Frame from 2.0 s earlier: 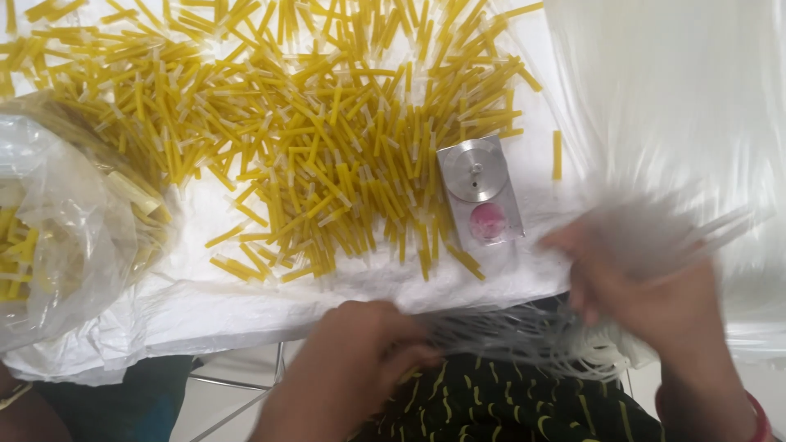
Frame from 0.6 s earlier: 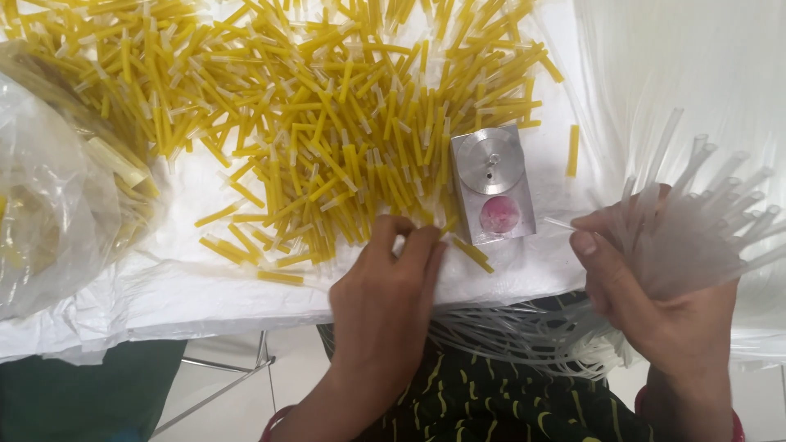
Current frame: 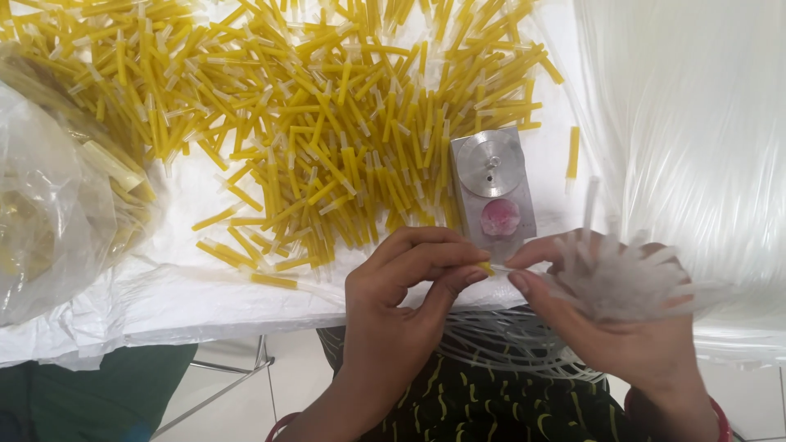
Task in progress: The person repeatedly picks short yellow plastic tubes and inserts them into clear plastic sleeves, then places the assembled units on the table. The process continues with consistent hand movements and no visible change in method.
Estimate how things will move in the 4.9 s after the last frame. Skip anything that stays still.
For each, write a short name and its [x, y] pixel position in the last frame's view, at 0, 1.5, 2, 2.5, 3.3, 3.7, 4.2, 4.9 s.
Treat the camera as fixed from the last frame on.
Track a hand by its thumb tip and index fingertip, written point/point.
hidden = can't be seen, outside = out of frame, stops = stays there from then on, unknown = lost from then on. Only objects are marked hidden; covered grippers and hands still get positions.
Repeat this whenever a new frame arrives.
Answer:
bundle of clear plastic tubes: [624, 282] [513, 339] [608, 239] [635, 274] [549, 274] [506, 323] [630, 257] [577, 216]
short yellow tube: hidden hidden hidden [485, 260] hidden hidden [452, 343] [441, 318]
left hand: [476, 272]/[477, 253] [459, 325]/[468, 309] [416, 256]/[426, 241] [475, 267]/[474, 247] [461, 284]/[476, 272] [456, 317]/[463, 287] [408, 189]/[388, 191] [437, 213]/[428, 189]
right hand: [527, 281]/[521, 264] [505, 357]/[483, 312] [545, 245]/[557, 225] [531, 275]/[531, 250] [493, 288]/[492, 286] [501, 349]/[476, 313] [540, 267]/[556, 260] [529, 234]/[547, 228]

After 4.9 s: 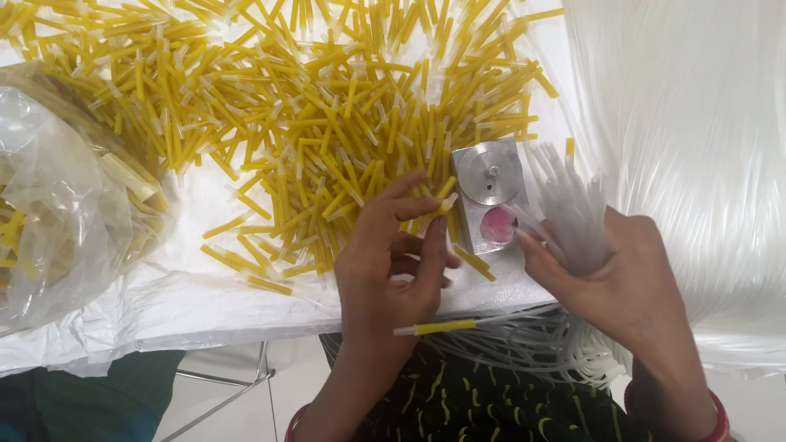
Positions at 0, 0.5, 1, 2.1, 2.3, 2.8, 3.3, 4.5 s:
bundle of clear plastic tubes: [575, 227] [608, 248] [615, 256] [538, 283] [556, 261] [596, 278] [532, 316] [624, 244]
short yellow tube: [445, 327] [450, 339] [457, 350] [429, 393] [434, 375] hidden hidden hidden
short yellow tube: [443, 206] [423, 213] [444, 227] [478, 268] [483, 275] [347, 373] hidden hidden
left hand: [441, 225]/[432, 202] [429, 229]/[415, 220] [419, 233]/[426, 217] [460, 280]/[480, 266] [458, 282]/[479, 267] [340, 389]/[341, 381] [455, 328]/[447, 297] [412, 256]/[411, 238]
right hand: [529, 245]/[546, 239] [534, 255]/[540, 236] [537, 262]/[544, 241] [505, 291]/[498, 269] [499, 283]/[511, 296] [540, 293]/[519, 280] [486, 357]/[474, 326] [546, 249]/[556, 232]

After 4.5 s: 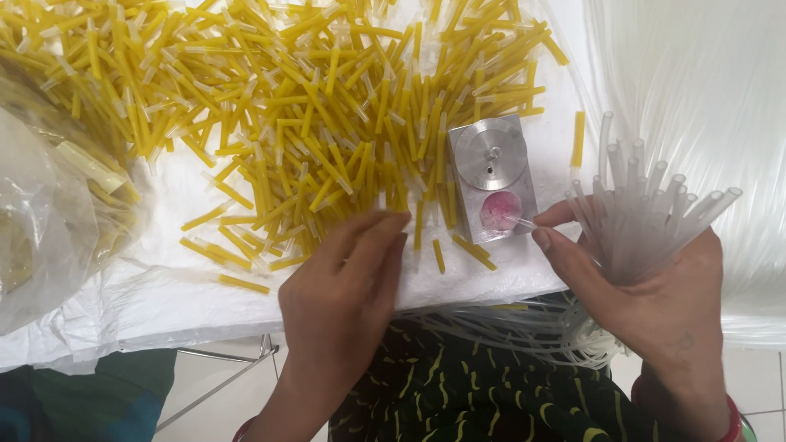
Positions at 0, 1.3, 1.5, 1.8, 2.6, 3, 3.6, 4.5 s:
bundle of clear plastic tubes: [639, 231] [645, 255] [642, 257] [637, 278] [658, 301] [649, 317] [589, 274] [624, 230]
short yellow tube: hidden [449, 215] [456, 225] [467, 242] [482, 249] [484, 255] hidden hidden
left hand: [399, 246]/[398, 227] [432, 242]/[429, 215] [435, 237]/[436, 206] [454, 245]/[449, 227] [475, 261]/[473, 242] [480, 266]/[477, 250] [471, 280]/[485, 269] [413, 246]/[429, 221]
right hand: [549, 236]/[561, 217] [548, 249]/[543, 228] [546, 248]/[538, 229] [528, 264]/[521, 239] [531, 260]/[527, 238] [528, 263]/[526, 249] [507, 286]/[502, 278] [543, 239]/[552, 223]

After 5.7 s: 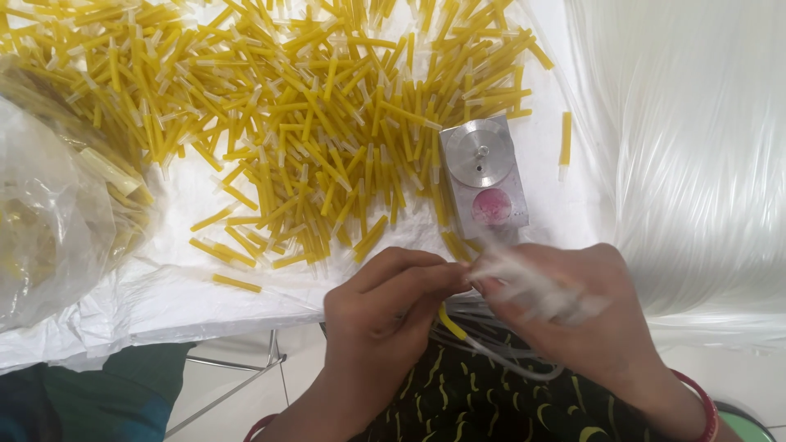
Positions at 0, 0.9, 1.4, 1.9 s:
bundle of clear plastic tubes: [534, 289] [558, 287] [475, 355] [494, 364]
short yellow tube: [452, 324] [482, 331] hidden hidden
left hand: [449, 287]/[461, 267] [451, 308]/[471, 291] [420, 357]/[428, 331] [422, 382]/[425, 327]
right hand: [492, 294]/[488, 263] [496, 304]/[480, 301] [481, 367]/[457, 343] [533, 358]/[480, 319]

